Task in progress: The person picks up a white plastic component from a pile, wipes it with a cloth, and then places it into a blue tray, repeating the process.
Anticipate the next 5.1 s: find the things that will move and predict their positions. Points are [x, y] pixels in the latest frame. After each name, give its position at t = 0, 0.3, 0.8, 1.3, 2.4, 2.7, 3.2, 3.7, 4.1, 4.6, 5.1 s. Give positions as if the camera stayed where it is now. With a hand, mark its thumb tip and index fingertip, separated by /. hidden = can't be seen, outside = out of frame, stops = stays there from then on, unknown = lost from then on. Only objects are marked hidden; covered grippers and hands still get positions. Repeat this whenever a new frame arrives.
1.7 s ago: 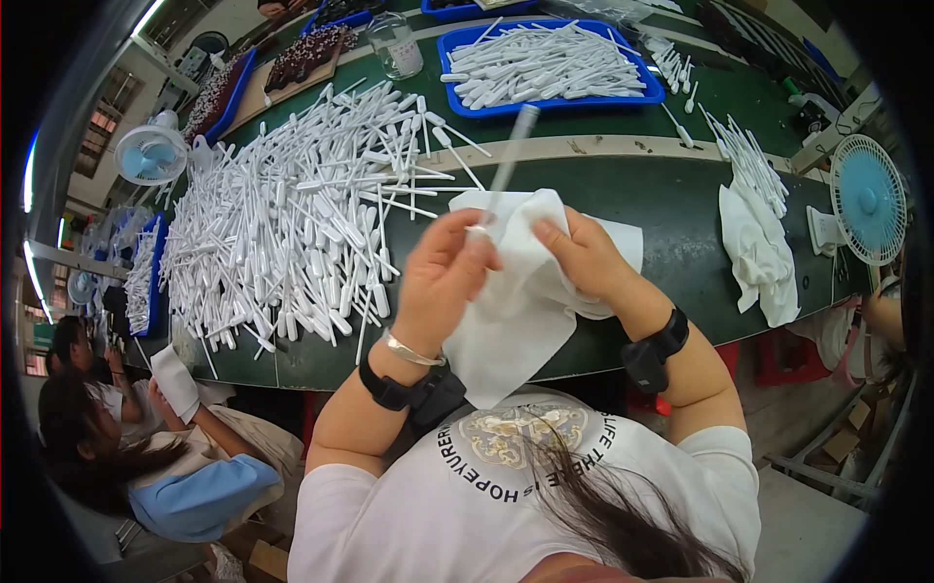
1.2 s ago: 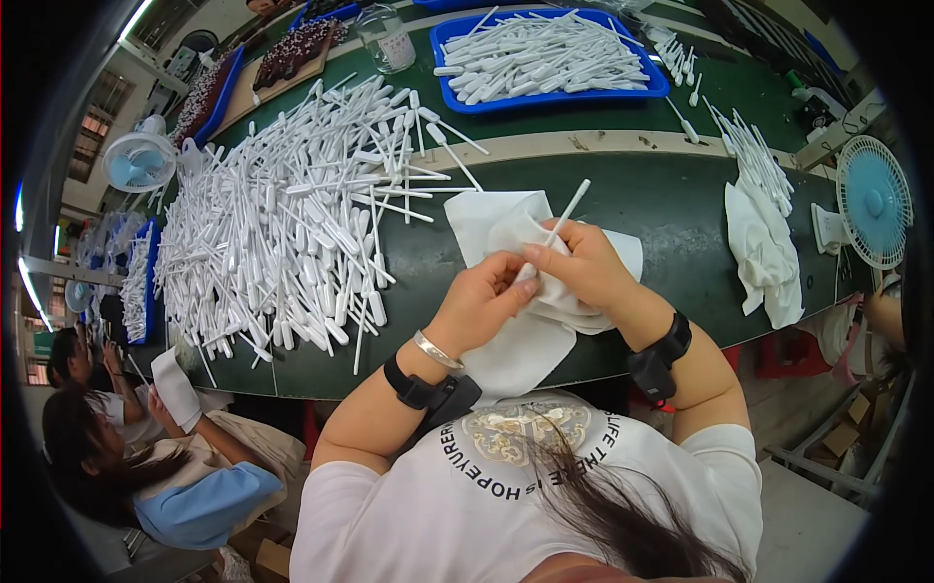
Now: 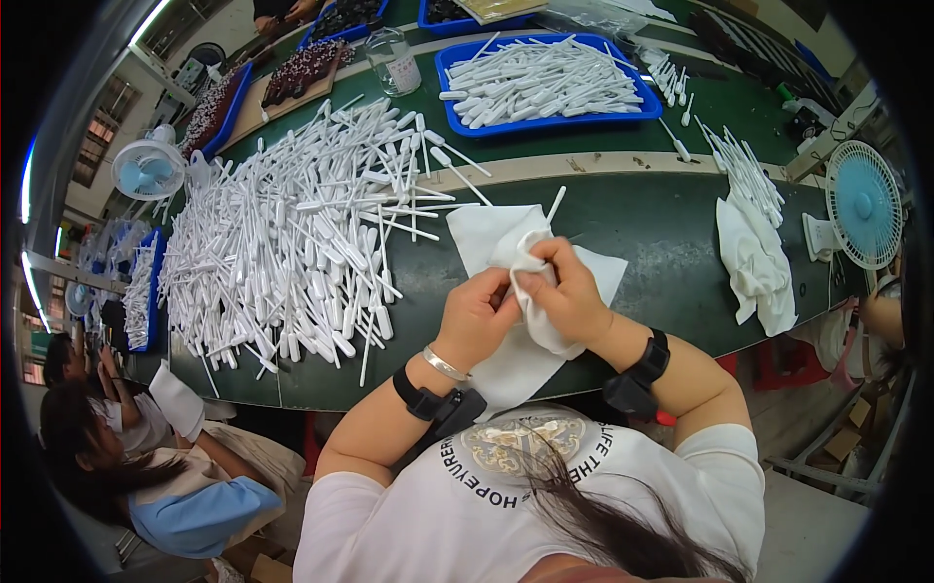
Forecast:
white wiping cloth: [525, 291] [541, 277] [540, 272] [518, 293] [523, 313] [521, 322] [524, 328] [527, 325] [539, 287] [535, 285] [520, 298]
white plastic stick component: [537, 240] [553, 262] [541, 283] [521, 234] [498, 304] [470, 248] [467, 253] [460, 259] [500, 290] [455, 295] [482, 62]
left hand: [519, 292]/[519, 288] [534, 303]/[536, 297] [526, 295]/[536, 303] [508, 293]/[504, 255] [514, 285]/[511, 281] [485, 260]/[493, 266] [493, 264]/[500, 266] [484, 273]/[493, 264] [508, 300]/[514, 307] [464, 284]/[454, 293] [486, 75]/[481, 75]
right hand: [524, 279]/[530, 263] [567, 214]/[570, 203] [558, 224]/[546, 218] [510, 290]/[505, 261] [520, 254]/[510, 258] [516, 274]/[513, 275] [510, 282]/[512, 269] [528, 255]/[505, 258] [555, 230]/[535, 231] [542, 233]/[540, 237] [524, 253]/[519, 257]

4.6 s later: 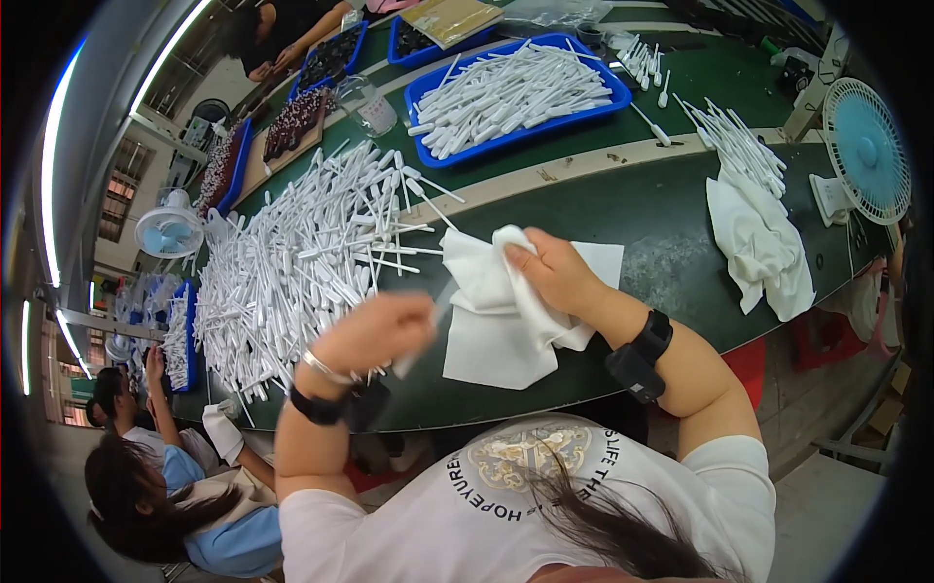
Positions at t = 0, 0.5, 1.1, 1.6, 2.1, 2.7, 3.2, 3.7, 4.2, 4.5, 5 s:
white wiping cloth: [511, 306] [498, 320] [498, 318] [499, 316] [497, 318] [517, 310] [487, 307] [490, 309] [496, 308] [498, 307] [518, 275]
white plastic stick component: [425, 328] [441, 91] hidden hidden hidden hidden hidden hidden hidden hidden hidden
white plastic stick component: hidden hidden [364, 242] [335, 249] [375, 283] [468, 264] [501, 270] [508, 276] [510, 275] [507, 272] [492, 287]
left hand: [430, 317]/[425, 326] [447, 104]/[444, 104] [334, 252]/[336, 249] [314, 262]/[317, 251] [385, 310]/[395, 307] [475, 298]/[484, 306] [502, 313]/[501, 311] [497, 316]/[491, 310] [491, 313]/[487, 305] [496, 314]/[494, 313] [469, 298]/[481, 318]
right hand: [509, 255]/[512, 258] [494, 278]/[494, 280] [504, 274]/[500, 276] [507, 272]/[501, 272] [506, 266]/[499, 266] [518, 243]/[503, 253] [493, 299]/[490, 282] [496, 295]/[497, 284] [499, 286]/[496, 276] [503, 277]/[499, 269] [534, 230]/[530, 229]

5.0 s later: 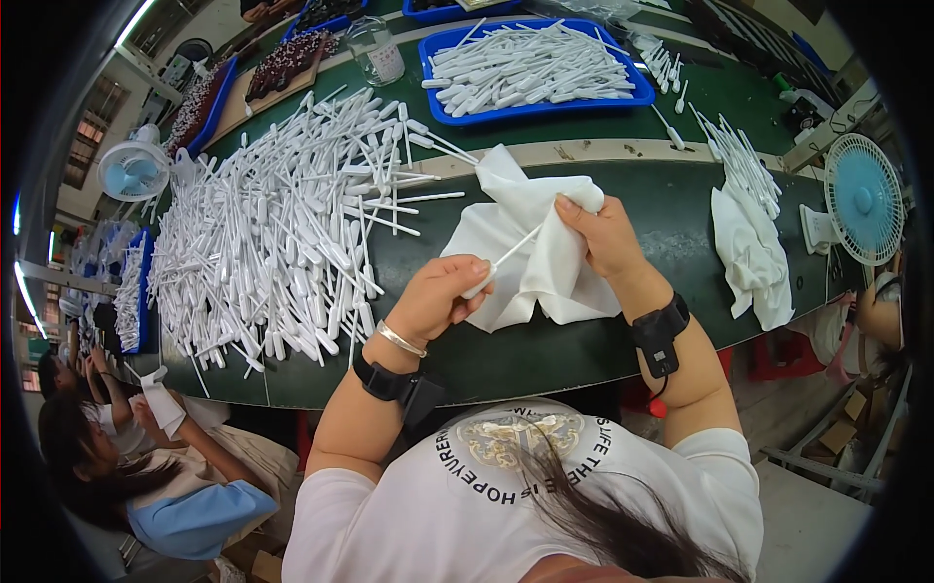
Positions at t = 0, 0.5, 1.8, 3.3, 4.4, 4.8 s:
white wiping cloth: [533, 248] [500, 291] [507, 333] [501, 315] [502, 311] [506, 308]
white plastic stick component: [506, 257] [506, 224] [472, 275] [470, 36] hidden hidden
white plastic stick component: hidden hidden hidden hidden [389, 181] [454, 218]
white plastic stick component: hidden hidden hidden hidden [378, 220] [472, 282]
left hand: [481, 264]/[489, 288] [479, 254]/[483, 263] [473, 267]/[475, 272] [480, 53]/[475, 47] [341, 218]/[336, 216] [446, 263]/[452, 273]
right hand: [558, 203]/[550, 203] [517, 251]/[496, 260] [485, 298]/[483, 279] [499, 248]/[489, 261] [513, 242]/[501, 253] [511, 241]/[499, 252]

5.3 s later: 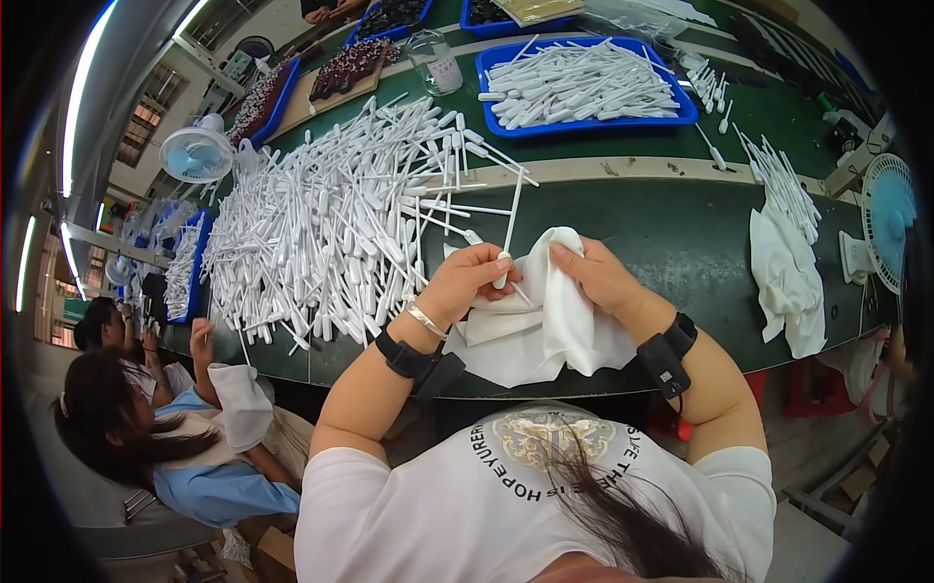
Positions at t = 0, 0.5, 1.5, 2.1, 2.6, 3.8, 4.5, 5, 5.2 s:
white wiping cloth: [543, 313] [545, 304] [549, 286] [576, 263] [577, 276] [552, 337] [550, 336] [552, 338] [550, 347]
white plastic stick component: [509, 233] [472, 207] [562, 250] [561, 282] [538, 280] [480, 281] [482, 270] [561, 312] [586, 288]
white plastic stick component: [499, 268] [444, 192] [448, 204] stops
left hand: [505, 259]/[511, 267] [452, 201]/[466, 204] [545, 296]/[549, 290] [543, 297]/[552, 313] [514, 294]/[525, 308] [492, 278]/[506, 276] [497, 272]/[506, 276] [543, 300]/[559, 286] [554, 262]/[574, 252]

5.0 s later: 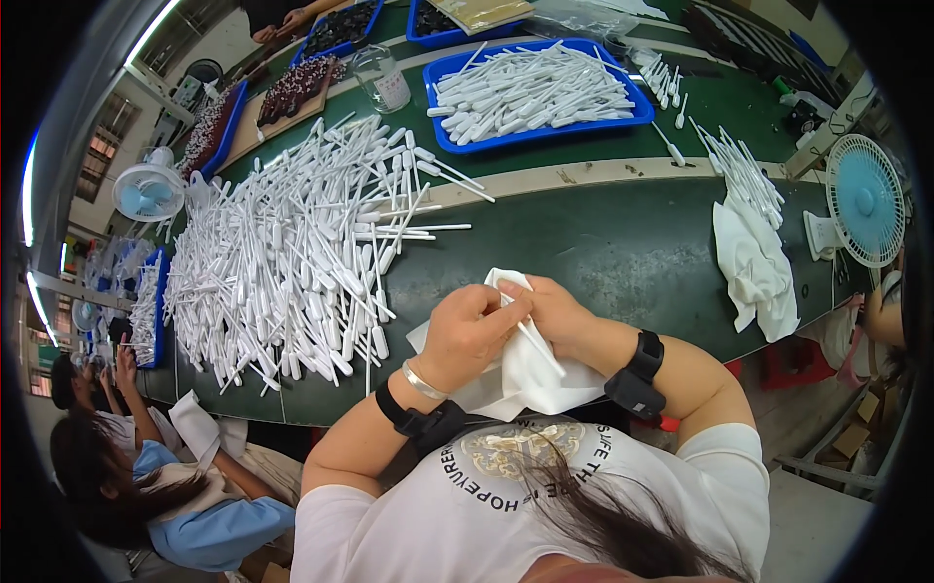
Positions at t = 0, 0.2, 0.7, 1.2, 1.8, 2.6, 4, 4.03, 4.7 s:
white wiping cloth: [522, 357] [521, 367] [514, 343] [525, 334] [520, 351] hidden [519, 320] [519, 320] [521, 304]
white plastic stick component: [528, 332] [553, 306] [451, 66] [479, 65] hidden hidden hidden hidden hidden
white plastic stick component: hidden hidden hidden hidden hidden [337, 270] [515, 261] [516, 260] [502, 264]
left hand: [509, 322]/[524, 308] [517, 283]/[536, 272] [452, 67]/[447, 70] [475, 63]/[474, 66] [380, 218]/[376, 223] [353, 282]/[342, 274] [511, 317]/[512, 320] [510, 316]/[511, 320] [505, 310]/[505, 314]
right hand: [503, 284]/[492, 299] [512, 277]/[496, 292] [494, 298]/[480, 311] [495, 305]/[479, 317] [504, 294]/[490, 303] unknown

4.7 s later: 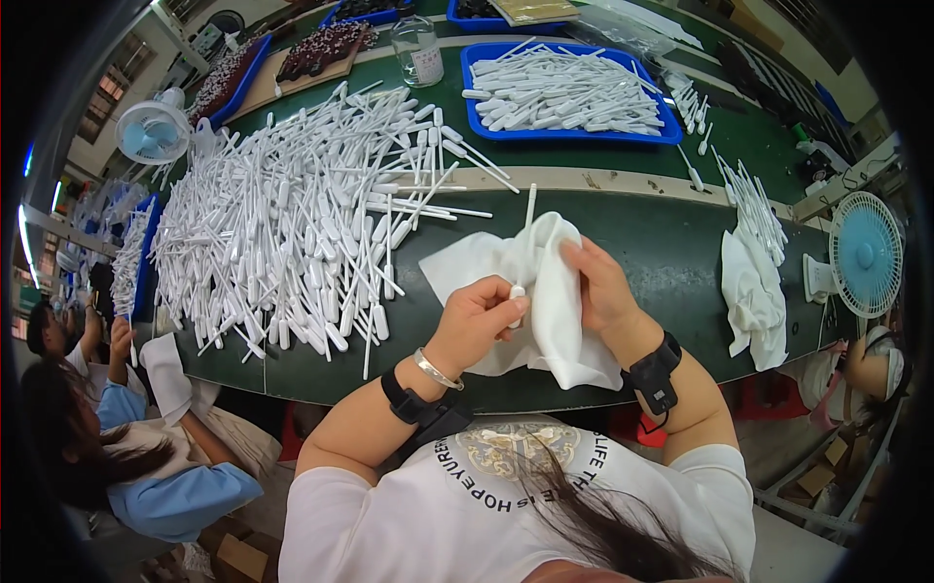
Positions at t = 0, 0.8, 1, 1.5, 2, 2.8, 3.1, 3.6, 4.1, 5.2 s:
white wiping cloth: [537, 299] [540, 322] [556, 281] [559, 289] [525, 315] [531, 343] [531, 364] [538, 357] [522, 348] [523, 351]
white plastic stick component: [524, 255] [550, 261] [551, 302] [518, 278] [540, 250] [455, 271] [481, 284] [496, 300] [522, 92] hidden
left hand: [521, 303]/[519, 306] [526, 306]/[543, 309] [532, 311]/[550, 326] [486, 293]/[490, 299] [524, 293]/[530, 305] [428, 249]/[444, 258] [486, 272]/[492, 284] [520, 296]/[520, 281] [530, 106]/[522, 97] [314, 247]/[325, 243]
right hand: [561, 252]/[543, 241] [541, 283]/[528, 273] [583, 241]/[567, 231] [588, 228]/[570, 223] [537, 280]/[520, 279] [530, 287]/[518, 289] [510, 313]/[504, 304] [528, 276]/[512, 282] [512, 283]/[500, 282] [520, 286]/[507, 288]

